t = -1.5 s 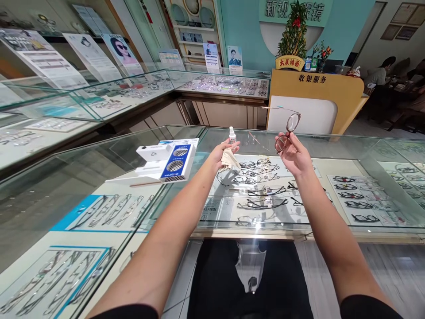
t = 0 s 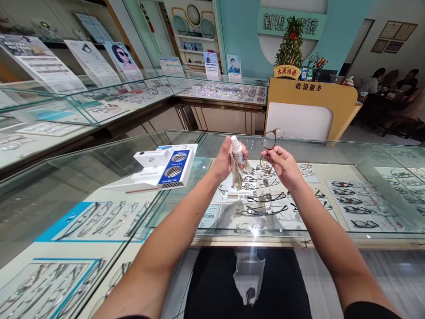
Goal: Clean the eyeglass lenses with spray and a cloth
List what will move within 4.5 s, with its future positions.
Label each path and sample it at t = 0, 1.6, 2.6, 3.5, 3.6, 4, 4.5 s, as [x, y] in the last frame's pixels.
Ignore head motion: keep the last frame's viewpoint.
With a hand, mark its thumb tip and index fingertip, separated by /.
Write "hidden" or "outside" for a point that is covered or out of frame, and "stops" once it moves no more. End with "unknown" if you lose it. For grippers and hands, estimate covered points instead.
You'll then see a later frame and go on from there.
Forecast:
small white spray bottle: [237, 151] [227, 144] [230, 151] stops
beige cleaning cloth: [238, 172] [220, 168] hidden [249, 160] [253, 163] [252, 160] [265, 171]
brown round-framed eyeglasses: [268, 151] [272, 148] [278, 144] [272, 148] [270, 149] [273, 147] [268, 148]
left hand: [235, 132]/[242, 154] [231, 149]/[228, 147] unknown
right hand: [270, 150]/[270, 155] [275, 146]/[274, 149] [280, 142]/[279, 146] [275, 146]/[273, 151] [273, 147]/[272, 151] [276, 144]/[273, 148] [270, 150]/[268, 155]

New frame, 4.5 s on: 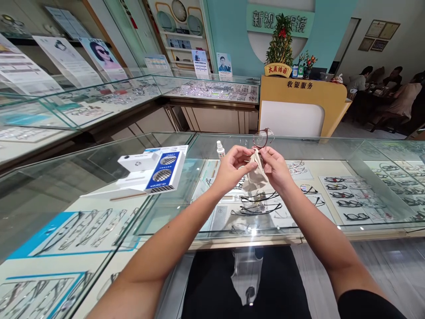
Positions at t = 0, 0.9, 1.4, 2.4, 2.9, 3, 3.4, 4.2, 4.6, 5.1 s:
beige cleaning cloth: [258, 170] [256, 179] [256, 177] [255, 180] [248, 179] [249, 179] [250, 175] [241, 168] [243, 167] [239, 168]
brown round-framed eyeglasses: [260, 147] [255, 151] [261, 148] [254, 150] [259, 149] [257, 150] [258, 147] [247, 153] [249, 153] [247, 160]
left hand: [260, 163]/[250, 157] [257, 158]/[258, 166] [256, 158]/[259, 167] [264, 164]/[260, 164] [261, 167]/[258, 165] [262, 167]/[257, 164] [246, 148]/[254, 156] [253, 156]/[247, 153] [250, 155]/[249, 153] [236, 141]/[238, 159]
right hand: [261, 148]/[260, 154] [257, 155]/[258, 160] [261, 149]/[261, 154] [257, 154]/[258, 160] [260, 150]/[257, 155] [259, 150]/[256, 155] [259, 149]/[257, 155] [248, 161]/[252, 168] [252, 157]/[251, 166] [244, 165]/[245, 170]

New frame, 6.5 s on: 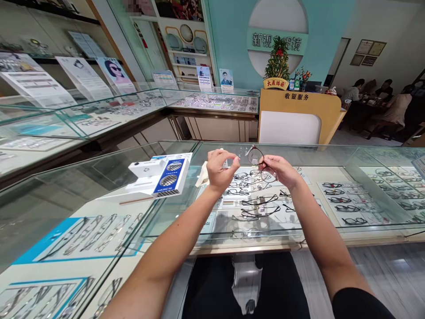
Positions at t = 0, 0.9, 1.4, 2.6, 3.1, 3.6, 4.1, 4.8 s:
brown round-framed eyeglasses: [260, 165] [264, 176] [263, 98] [259, 105] [261, 107] [260, 107] [256, 100] [257, 104]
left hand: [236, 157]/[236, 162] [260, 181]/[250, 162] [258, 118]/[225, 96] [254, 117]/[230, 97] [256, 119]/[235, 97] [256, 118]/[235, 94] [245, 114]/[229, 97] [255, 114]/[231, 95]
right hand: [263, 158]/[262, 165] [262, 171]/[268, 177] [282, 115]/[284, 96] [276, 119]/[283, 106] [277, 122]/[278, 107] [276, 122]/[278, 112] [269, 111]/[280, 97] [271, 118]/[274, 106]

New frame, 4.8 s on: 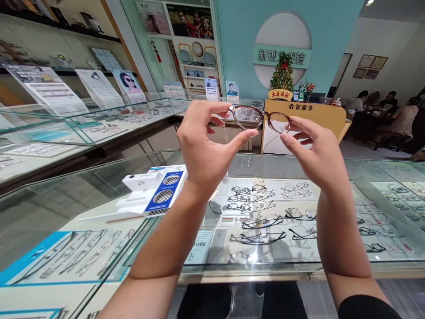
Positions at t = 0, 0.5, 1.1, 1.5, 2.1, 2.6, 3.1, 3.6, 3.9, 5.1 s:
brown round-framed eyeglasses: [263, 119] [261, 113] [258, 109] [253, 109] [258, 115] [259, 115] [260, 115] [256, 114] [257, 115] [265, 120]
left hand: [260, 130]/[234, 109] [252, 127]/[230, 105] [253, 125]/[231, 92] [252, 121]/[216, 86] [252, 130]/[222, 91] [252, 128]/[212, 84] [252, 127]/[217, 91] [243, 120]/[220, 98] [245, 121]/[219, 99] [255, 120]/[269, 140]
right hand: [278, 133]/[281, 120] [277, 128]/[284, 112] [277, 127]/[285, 95] [276, 127]/[281, 101] [302, 111]/[283, 104] [304, 112]/[290, 111] [307, 115]/[289, 107] [297, 109]/[285, 120] [294, 111]/[282, 121] [260, 142]/[259, 124]

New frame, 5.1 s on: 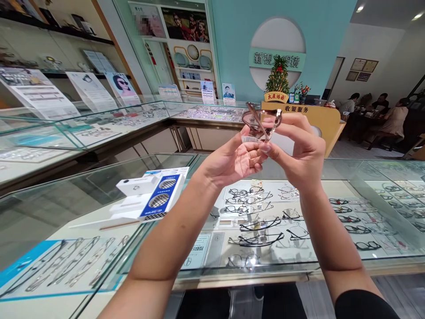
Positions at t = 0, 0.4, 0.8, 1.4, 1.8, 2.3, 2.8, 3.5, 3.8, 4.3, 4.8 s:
brown round-framed eyeglasses: [260, 124] [284, 124] [292, 202] [293, 207] stops
clear thin-framed eyeglasses with tag: hidden [291, 196] [291, 196] [291, 196] [291, 196] [291, 192] [280, 164] [255, 140] [248, 141] [251, 139] [256, 139]
left hand: [251, 123]/[265, 143] [246, 123]/[238, 130] [239, 135]/[231, 136] [254, 137]/[228, 140] [249, 140]/[229, 142] [236, 143]/[232, 143] [237, 144]/[232, 148] [255, 143]/[246, 143] [259, 140]/[249, 140] [261, 145]/[246, 135] [257, 142]/[244, 134]
right hand: [256, 145]/[255, 127] [280, 148]/[290, 146] [297, 204]/[299, 199] [298, 208]/[298, 202] [297, 198]/[298, 198] [298, 192]/[295, 194] [285, 163]/[283, 164] [266, 150]/[252, 150] [260, 153]/[245, 152] [256, 142]/[255, 145] [255, 138]/[261, 146]

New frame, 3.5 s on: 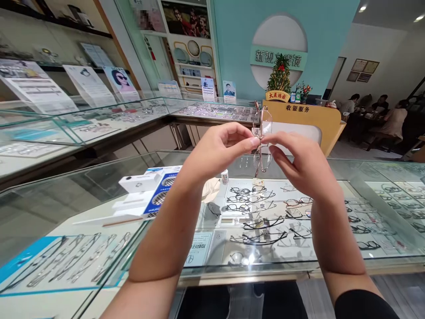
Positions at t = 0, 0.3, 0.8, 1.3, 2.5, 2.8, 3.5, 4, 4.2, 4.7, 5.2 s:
small white spray bottle: [224, 176] [224, 176] [224, 176] [224, 176] [224, 176] [224, 176] [224, 176] [224, 176] [224, 171] [236, 177] [239, 176]
clear thin-framed eyeglasses with tag: [262, 138] [256, 139] [260, 138] [264, 138] [277, 128] [281, 122] [292, 127] [288, 145] [277, 156] [262, 170] [251, 175]
left hand: [261, 141]/[252, 142] [266, 139]/[255, 139] [268, 144]/[252, 134] [264, 140]/[250, 132] [266, 152]/[268, 147] [274, 152]/[263, 146] [260, 144]/[258, 144] [224, 157]/[216, 152] [231, 174]/[225, 169] [232, 157]/[237, 173] [243, 166]/[237, 176]
right hand: [272, 149]/[257, 149] [267, 151]/[251, 150] [265, 141]/[262, 144] [263, 137]/[267, 145] [281, 127]/[285, 134] [283, 121]/[285, 129] [299, 109]/[290, 119] [287, 141]/[289, 147] [272, 157]/[275, 160] [257, 170]/[261, 173] [246, 180]/[250, 183]

